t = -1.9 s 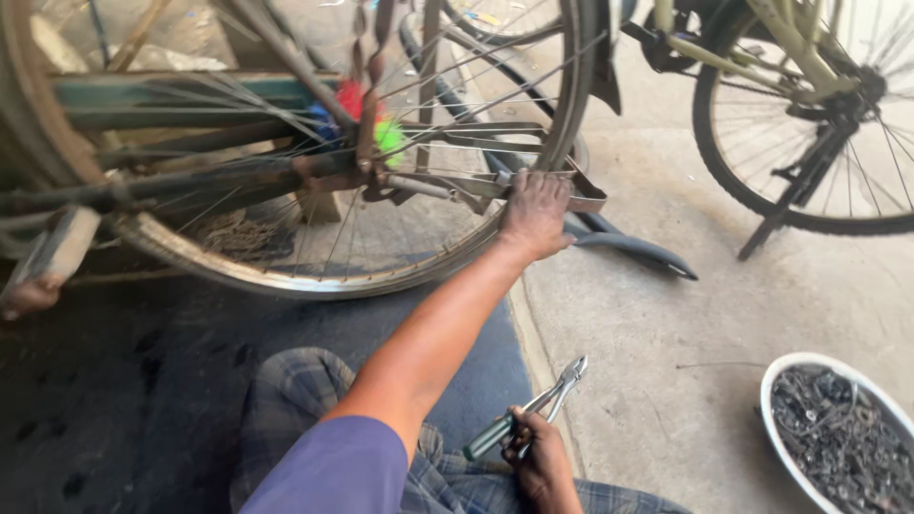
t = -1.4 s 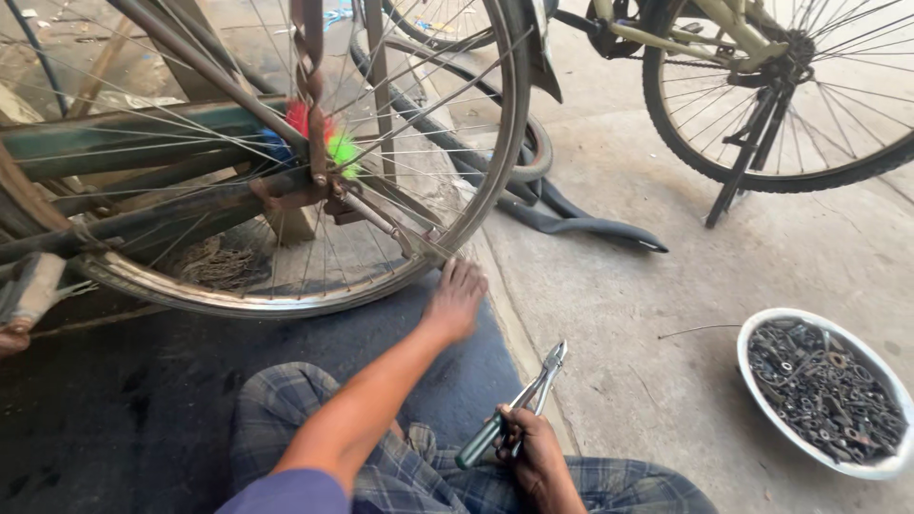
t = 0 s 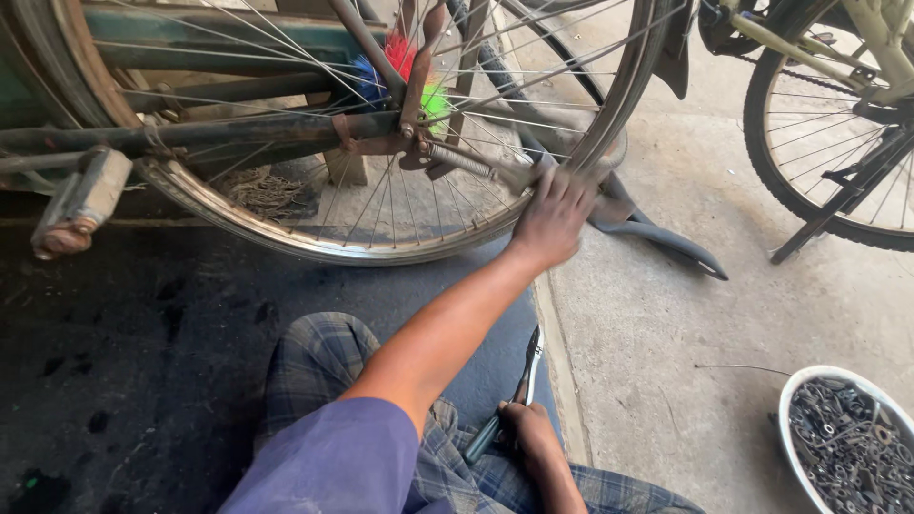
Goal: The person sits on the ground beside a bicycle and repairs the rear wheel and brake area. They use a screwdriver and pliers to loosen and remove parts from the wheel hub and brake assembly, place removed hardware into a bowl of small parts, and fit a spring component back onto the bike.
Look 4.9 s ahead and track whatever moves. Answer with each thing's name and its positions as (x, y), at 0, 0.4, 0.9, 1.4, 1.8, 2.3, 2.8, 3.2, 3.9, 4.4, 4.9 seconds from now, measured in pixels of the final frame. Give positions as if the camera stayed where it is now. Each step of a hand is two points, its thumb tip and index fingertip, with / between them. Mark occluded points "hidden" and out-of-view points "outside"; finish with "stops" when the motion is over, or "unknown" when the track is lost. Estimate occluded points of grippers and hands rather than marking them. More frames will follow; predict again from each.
steel pliers: (531, 368) (515, 373) (594, 341) (656, 141) (616, 201) (607, 200) (503, 143) stops
green-handled screwdriver: (493, 425) (482, 409) (503, 393) stops
rusty bicycle kickstand with spring: (514, 171) (471, 202) (534, 165) (516, 174) (498, 202) (478, 227) stops
left hand: (572, 227)/(585, 188) (516, 302)/(528, 269) (491, 225)/(490, 205) (513, 265)/(516, 239) (548, 281)/(560, 243) (532, 292)/(528, 280) stops
right hand: (504, 404)/(503, 414) (501, 404)/(502, 409) (555, 392)/(560, 358) (628, 179)/(636, 175) (577, 225)/(576, 225) (598, 230)/(608, 207) (537, 152)/(530, 118) (520, 154)/(528, 128) (537, 155)/(542, 119) (533, 172)/(540, 151) (541, 172)/(538, 125)

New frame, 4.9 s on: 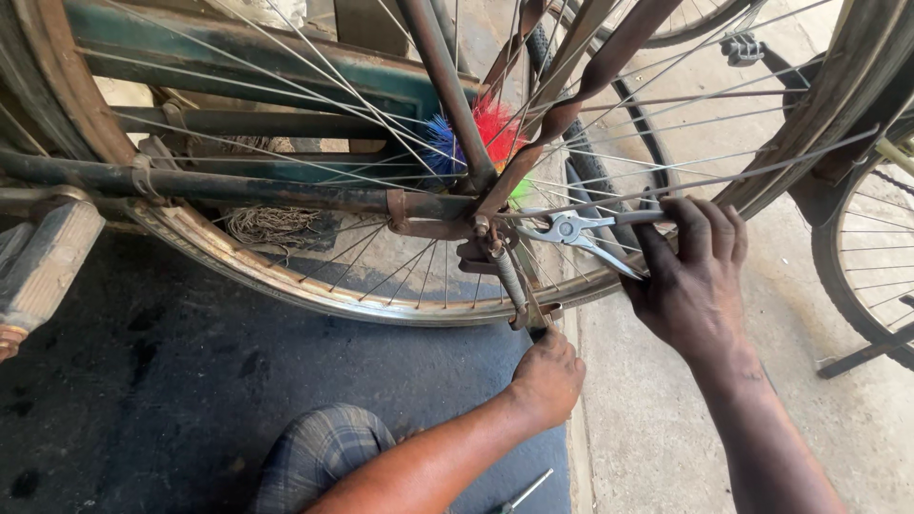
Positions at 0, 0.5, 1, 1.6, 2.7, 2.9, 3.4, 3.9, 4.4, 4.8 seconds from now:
right hand: (623, 272)/(633, 222) (602, 272)/(610, 247) (617, 270)/(635, 225) (607, 269)/(617, 238) (604, 242)/(623, 203) (607, 246)/(622, 211) (605, 287)/(601, 248) (594, 280)/(601, 254) (609, 258)/(620, 221) (612, 277)/(614, 229)

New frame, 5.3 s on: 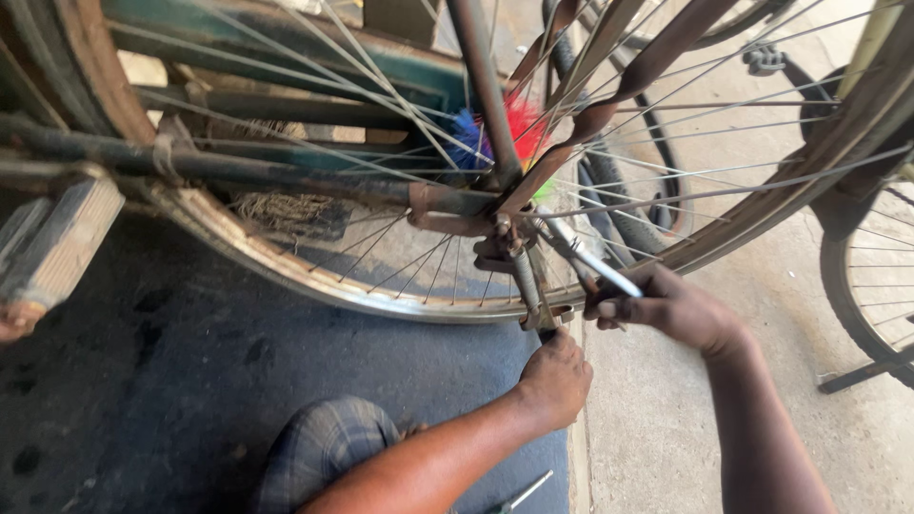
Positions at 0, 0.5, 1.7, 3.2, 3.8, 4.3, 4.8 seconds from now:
steel pliers: (580, 254) (593, 232) (594, 228) (594, 229) (594, 231) (587, 251) (597, 232)
right hand: (605, 304)/(592, 283) (625, 266)/(642, 227) (618, 258)/(637, 230) (612, 255)/(643, 218) (611, 256)/(644, 223) (604, 302)/(603, 287) (624, 270)/(639, 231)

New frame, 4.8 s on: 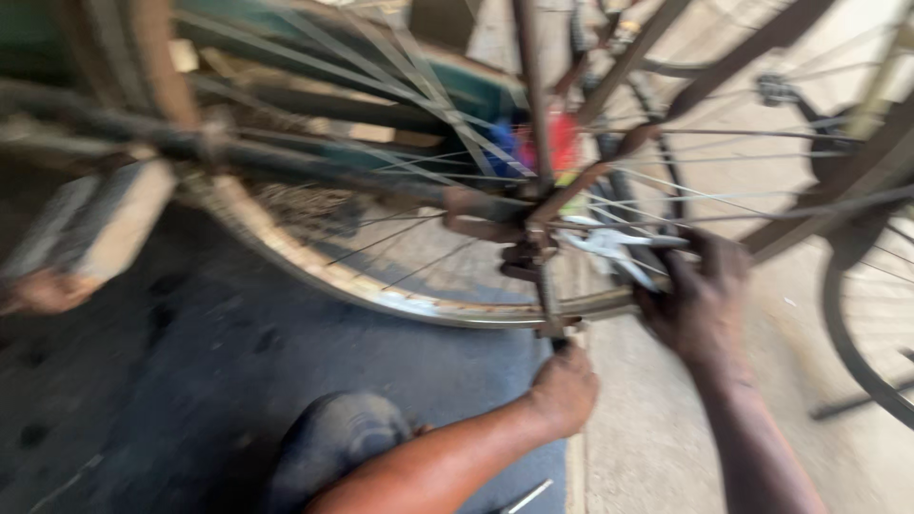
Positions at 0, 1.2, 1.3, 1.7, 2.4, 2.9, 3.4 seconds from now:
steel pliers: (614, 247) hidden hidden outside outside outside outside
rusty bicycle kickstand with spring: (553, 314) (662, 282) (662, 282) (662, 282) (662, 282) (662, 282) (648, 281)
left hand: (586, 403)/(582, 372) (640, 426)/(639, 400) (633, 424)/(631, 400) (589, 430)/(589, 403) unknown
right hand: (639, 286)/(656, 248) (615, 440)/(601, 438) (619, 462)/(603, 459) outside outside outside outside

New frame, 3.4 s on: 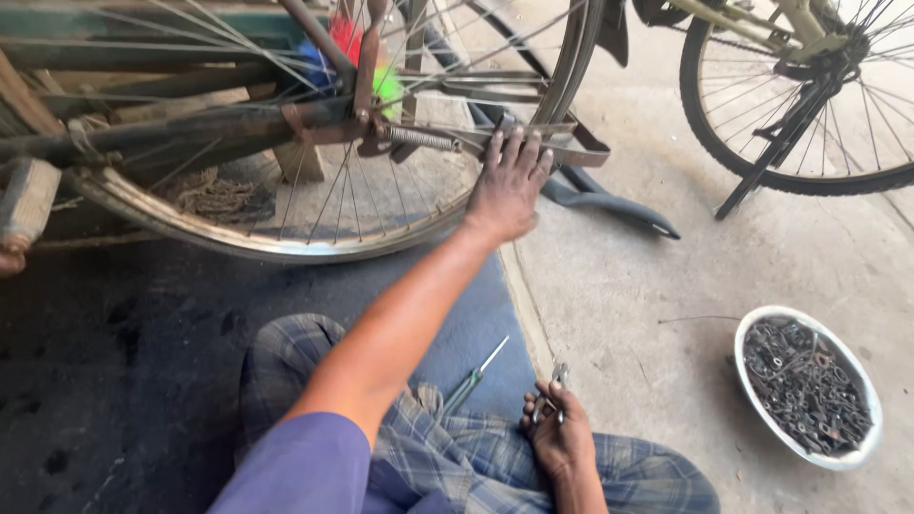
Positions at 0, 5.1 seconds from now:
rusty bicycle kickstand with spring: (500, 143) (516, 132)
bicycle pedal with crank arm: (24, 211) outside
left hand: (533, 197)/(548, 147) (10, 317)/outside
right hand: (557, 387)/(538, 384) (556, 348)/(541, 355)

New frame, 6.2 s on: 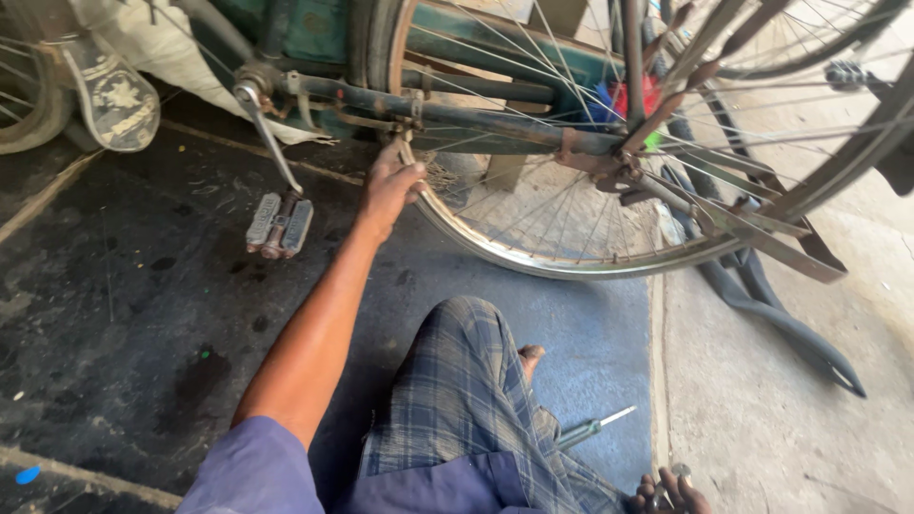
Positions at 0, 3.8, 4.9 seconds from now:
left hand: (423, 159)/(410, 126) (628, 111)/(626, 135) (623, 199)/(618, 188)
right hand: (686, 468)/(661, 463) (674, 499)/(650, 484) (665, 497)/(646, 485)

